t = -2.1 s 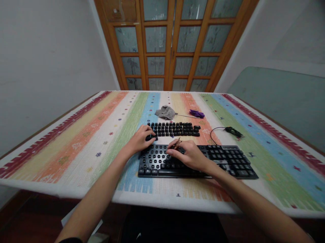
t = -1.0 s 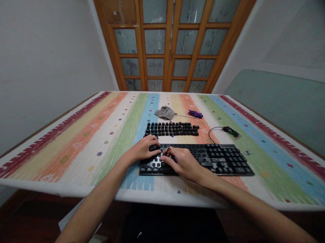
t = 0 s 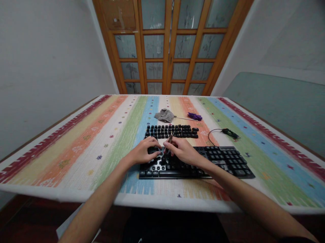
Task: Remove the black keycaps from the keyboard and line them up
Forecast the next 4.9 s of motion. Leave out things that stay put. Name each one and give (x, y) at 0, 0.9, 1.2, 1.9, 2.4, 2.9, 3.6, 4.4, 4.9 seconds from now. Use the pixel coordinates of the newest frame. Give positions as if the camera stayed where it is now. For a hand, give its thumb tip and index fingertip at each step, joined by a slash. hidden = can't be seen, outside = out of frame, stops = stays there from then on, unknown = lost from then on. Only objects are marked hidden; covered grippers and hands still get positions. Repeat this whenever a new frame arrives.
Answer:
thin metal prying tool: (169, 142) (174, 140) (176, 137) (180, 136) (181, 138) (179, 140) (181, 152) (169, 152) (171, 144)
black keycap: (164, 151) (164, 149) (164, 147) (160, 140) (159, 140) (158, 140) hidden hidden hidden
left hand: (160, 153)/(162, 150) (164, 153)/(164, 150) (163, 149)/(163, 147) (160, 142)/(160, 141) (160, 141)/(159, 140) (160, 141)/(160, 140) (162, 144)/(163, 144) (163, 151)/(163, 150) (163, 150)/(164, 150)
right hand: (164, 143)/(166, 149) (170, 143)/(168, 145) (171, 140)/(170, 142) (175, 138)/(174, 141) (174, 141)/(174, 144) (172, 144)/(172, 146) (174, 158)/(174, 160) (164, 159)/(167, 158) (166, 147)/(168, 154)

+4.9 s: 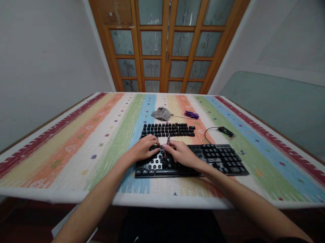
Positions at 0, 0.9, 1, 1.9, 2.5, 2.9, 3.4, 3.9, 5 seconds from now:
thin metal prying tool: (168, 142) (177, 139) (177, 139) (177, 140) (182, 140) (181, 143) (180, 151) (182, 156) (176, 140)
black keycap: (164, 155) (165, 150) (165, 150) (162, 151) (160, 138) (160, 138) (159, 137) hidden hidden
left hand: (160, 149)/(160, 148) (166, 153)/(166, 149) (166, 153)/(166, 150) (162, 153)/(164, 151) (161, 139)/(161, 139) (160, 139)/(159, 139) (159, 140)/(159, 138) (165, 147)/(165, 146) (165, 151)/(167, 149)
right hand: (162, 145)/(165, 153) (171, 143)/(171, 147) (171, 143)/(171, 147) (170, 144)/(170, 147) (176, 144)/(175, 147) (174, 150)/(173, 151) (173, 159)/(173, 157) (176, 161)/(175, 162) (171, 141)/(172, 147)

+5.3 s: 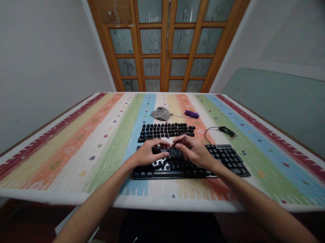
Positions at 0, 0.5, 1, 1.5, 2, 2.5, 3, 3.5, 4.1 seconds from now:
thin metal prying tool: (180, 140) (183, 143) (187, 137) (188, 140) (185, 147) (186, 156) (184, 159) (181, 148) (179, 147)
black keycap: (169, 149) (169, 150) (168, 147) (165, 138) (162, 137) (163, 137) (163, 138) hidden hidden
left hand: (169, 155)/(171, 147) (170, 155)/(171, 150) (168, 149)/(168, 147) (165, 139)/(165, 139) (163, 139)/(162, 139) (163, 139)/(162, 139) (164, 140)/(164, 140) (167, 153)/(167, 151) (167, 153)/(167, 152)
right hand: (175, 144)/(173, 145) (178, 148)/(175, 147) (181, 140)/(179, 143) (181, 145)/(180, 147) (178, 156)/(178, 156) (180, 160)/(179, 162) (178, 164)/(177, 164) (174, 155)/(175, 157) (174, 152)/(175, 156)

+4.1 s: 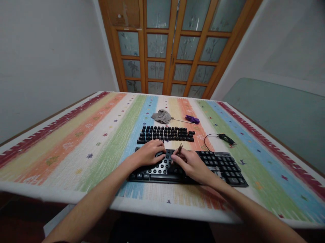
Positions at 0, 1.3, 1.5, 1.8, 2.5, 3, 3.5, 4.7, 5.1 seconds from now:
thin metal prying tool: (178, 152) (192, 147) (192, 149) (192, 153) (193, 153) (193, 155) (193, 156) (197, 156) (196, 156)
black keycap: (171, 165) (174, 156) (173, 158) (171, 156) (167, 141) (165, 142) (164, 143) stops
left hand: (165, 156)/(165, 155) (173, 159)/(178, 154) (173, 161)/(177, 156) (171, 157)/(174, 155) (168, 141)/(170, 141) (166, 142)/(167, 144) (166, 142)/(167, 144) (175, 127)/(178, 126) (175, 127)/(178, 126)
right hand: (172, 156)/(173, 160) (185, 149)/(183, 150) (185, 151)/(182, 153) (184, 155)/(181, 155) (185, 155)/(182, 154) (184, 157)/(182, 155) (184, 158)/(182, 155) (186, 158)/(186, 161) (186, 158)/(185, 160)

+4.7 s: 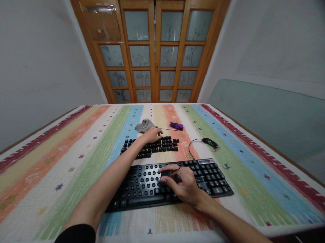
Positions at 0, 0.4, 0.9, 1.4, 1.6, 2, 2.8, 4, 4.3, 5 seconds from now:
thin metal prying tool: (174, 173) (174, 173) (174, 170) (170, 173) (170, 175) (171, 179) (160, 171) (171, 162) (174, 166) (176, 167)
black keycap: hidden hidden hidden hidden hidden hidden (155, 183) (158, 176) (159, 177) (155, 157)
left hand: (160, 137)/(162, 135) (159, 137)/(163, 136) (158, 131)/(158, 134) (151, 160)/(157, 154) (151, 173)/(156, 170) (152, 179)/(156, 178) (152, 179)/(155, 178) (161, 185)/(161, 166) (161, 183)/(160, 175) (155, 158)/(156, 157)
right hand: (162, 179)/(164, 180) (162, 179)/(163, 179) (163, 175)/(163, 172) (159, 185)/(161, 181) (160, 187)/(161, 184) (164, 186)/(163, 187) (154, 181)/(156, 181) (167, 167)/(165, 166) (168, 171)/(170, 176) (169, 174)/(168, 171)

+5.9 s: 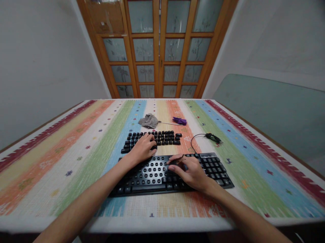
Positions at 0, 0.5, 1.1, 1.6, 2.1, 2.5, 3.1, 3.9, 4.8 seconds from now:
thin metal prying tool: (178, 160) (178, 159) (178, 169) (174, 168) (177, 172) (165, 168) (170, 156) (181, 152) (182, 156)
black keycap: hidden hidden (167, 176) (167, 176) (167, 176) (166, 175) (165, 173) (168, 167) (169, 168)
left hand: (156, 148)/(156, 148) (154, 149)/(154, 148) (156, 171)/(159, 165) (156, 171)/(159, 166) (156, 171)/(159, 165) (156, 171)/(159, 165) (156, 171)/(159, 165) (169, 171)/(167, 167) (168, 175)/(170, 167)
right hand: (169, 166)/(169, 163) (170, 168)/(169, 165) (170, 176)/(169, 174) (167, 175)/(167, 173) (170, 179)/(168, 175) (160, 176)/(161, 173) (165, 158)/(166, 161) (177, 154)/(175, 155) (176, 162)/(175, 160)

